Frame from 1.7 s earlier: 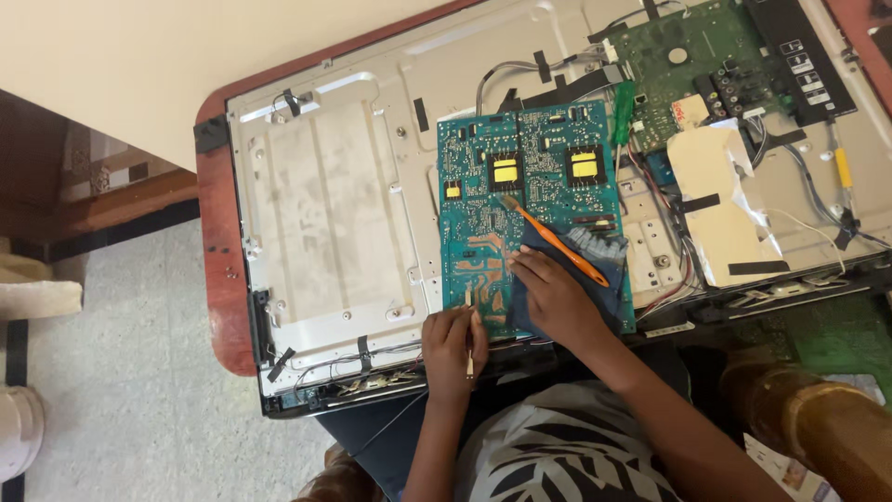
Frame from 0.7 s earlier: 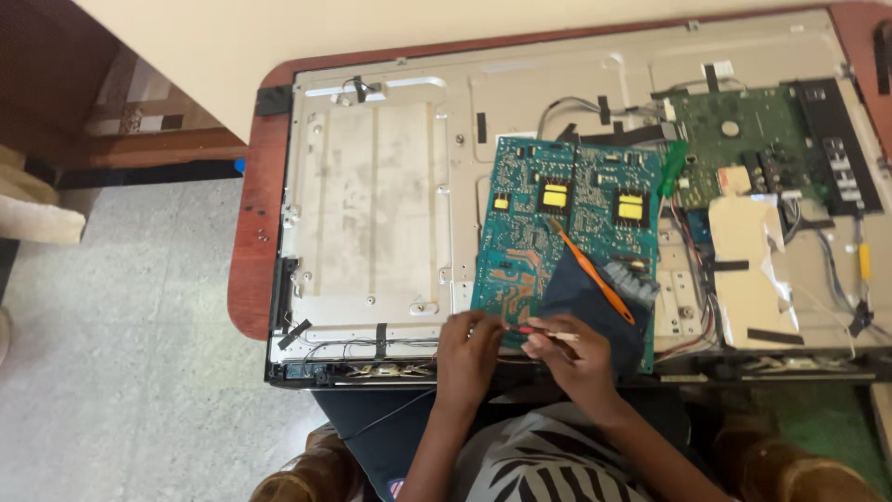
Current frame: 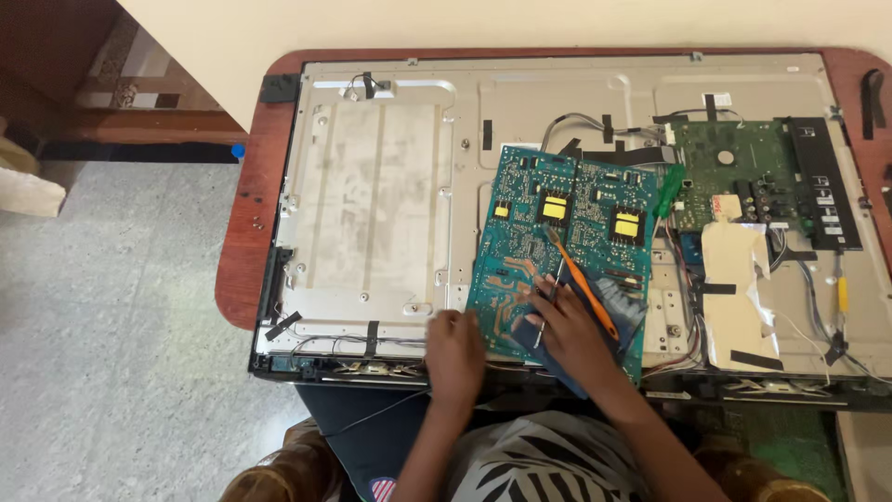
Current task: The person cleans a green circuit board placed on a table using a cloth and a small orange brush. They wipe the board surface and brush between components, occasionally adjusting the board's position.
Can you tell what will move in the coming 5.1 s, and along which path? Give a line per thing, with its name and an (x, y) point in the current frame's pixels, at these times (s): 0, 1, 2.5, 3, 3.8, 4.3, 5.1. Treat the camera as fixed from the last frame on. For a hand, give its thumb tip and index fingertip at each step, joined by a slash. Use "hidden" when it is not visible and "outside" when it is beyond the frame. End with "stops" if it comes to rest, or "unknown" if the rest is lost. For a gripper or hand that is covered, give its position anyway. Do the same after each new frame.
thin metal scraper with red grip: (549, 304) (537, 341) (535, 327) (536, 321) (534, 323) (540, 321) (562, 301)
dark blue cloth: (583, 328) (552, 322) (566, 328) (567, 322) stops
left hand: (476, 321)/(473, 313) (490, 334)/(480, 336) (508, 336)/(468, 290) (511, 336)/(468, 291) (510, 333)/(469, 288) (510, 331)/(467, 286) (509, 325)/(462, 282)
right hand: (533, 318)/(529, 293) (523, 337)/(519, 307) (518, 315)/(516, 305) (518, 316)/(514, 307) (517, 319)/(516, 308) (521, 312)/(520, 307) (548, 298)/(545, 292)

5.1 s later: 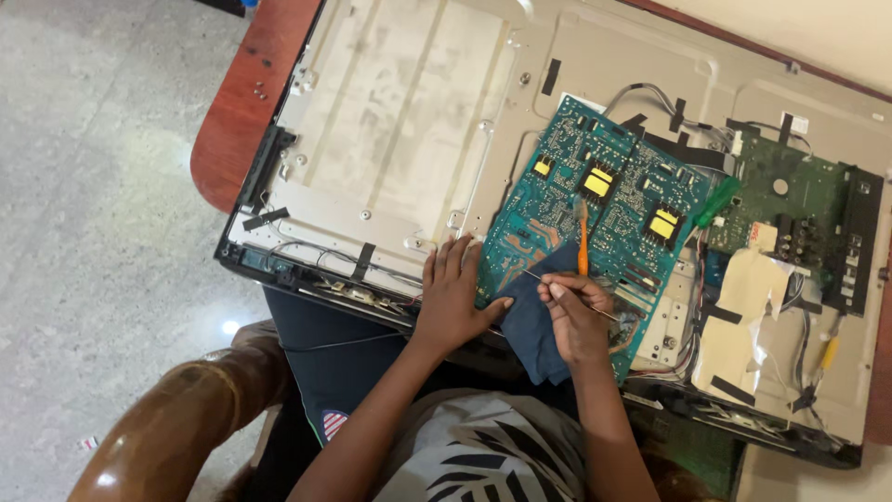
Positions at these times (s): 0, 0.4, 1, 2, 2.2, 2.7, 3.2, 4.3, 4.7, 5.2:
thin metal scraper with red grip: (570, 296) (567, 298) (548, 295) (535, 291) (538, 296) (537, 289) (538, 297) stops
right hand: (557, 288)/(556, 281) (557, 294)/(558, 285) (525, 288)/(529, 278) (520, 281)/(522, 274) stops

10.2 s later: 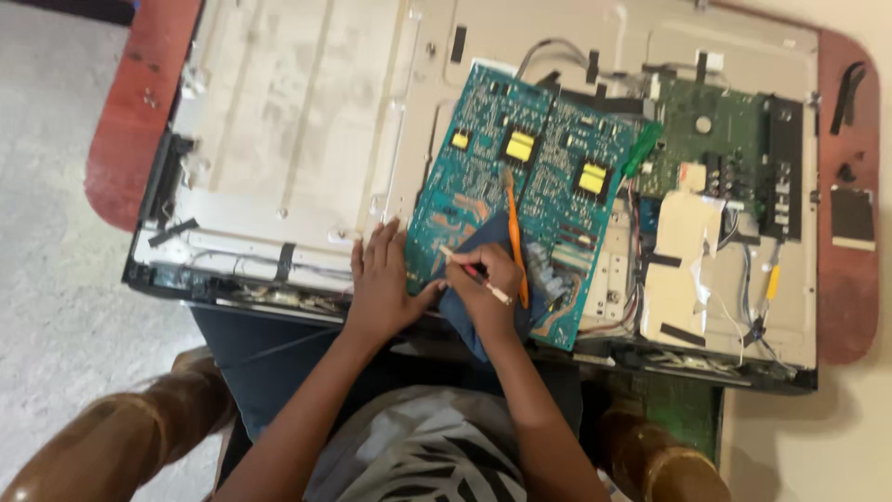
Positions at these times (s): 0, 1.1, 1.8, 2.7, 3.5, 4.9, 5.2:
thin metal scraper with red grip: (475, 275) (468, 268) (466, 263) (464, 266) stops
right hand: (452, 258)/(458, 258) (449, 254)/(455, 251) (444, 255)/(449, 254) (442, 259)/(447, 254) (440, 257)/(445, 253) (434, 249)/(442, 247) (433, 249)/(440, 244)

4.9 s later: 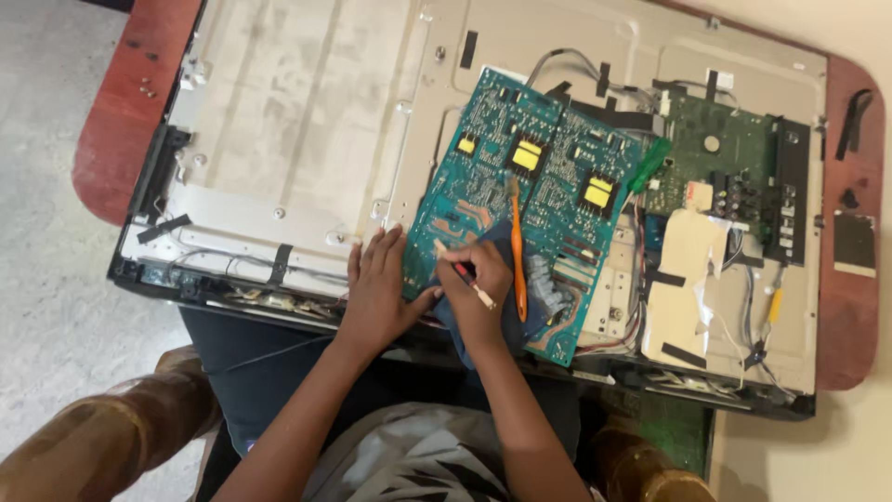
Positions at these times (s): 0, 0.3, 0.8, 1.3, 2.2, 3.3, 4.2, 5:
thin metal scraper with red grip: (466, 275) (464, 277) (463, 265) (462, 271) (460, 268) (555, 289) (490, 286) (467, 283)
dark blue cloth: (492, 287) (492, 287) (492, 287) (492, 287) (492, 287) (481, 316) (473, 321) (489, 309)
orange toothbrush: (517, 250) (517, 250) (517, 250) (517, 250) (517, 250) (399, 270) (370, 252) (402, 212)
left hand: (435, 291)/(399, 229) (436, 291)/(399, 230) (434, 284)/(398, 225) (433, 285)/(396, 223) (429, 285)/(393, 226) (380, 336)/(378, 299) (356, 295)/(346, 267) (427, 280)/(411, 227)
right hand: (441, 259)/(449, 257) (440, 259)/(447, 254) (440, 255)/(446, 252) (437, 257)/(444, 253) (434, 256)/(441, 253) (533, 263)/(538, 265) (460, 272)/(473, 267) (443, 270)/(446, 262)

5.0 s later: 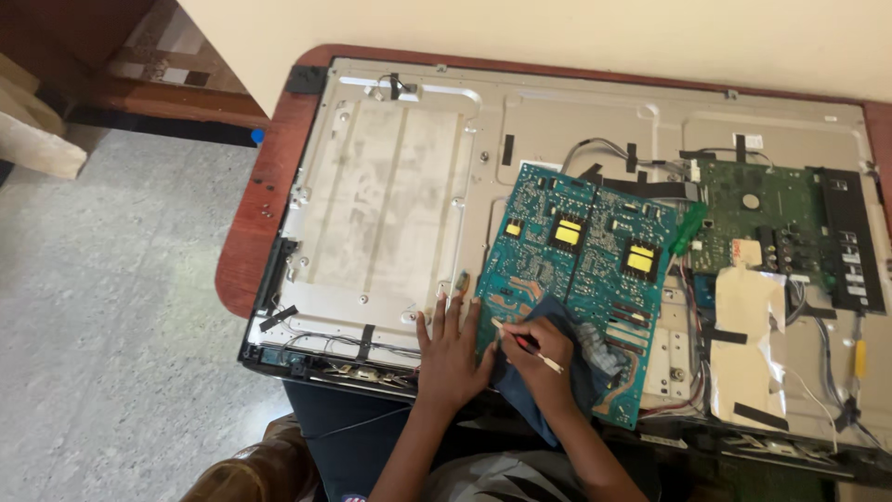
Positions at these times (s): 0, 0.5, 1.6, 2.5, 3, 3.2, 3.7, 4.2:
thin metal scraper with red grip: (527, 346) (529, 338) (525, 346) (534, 330) stops

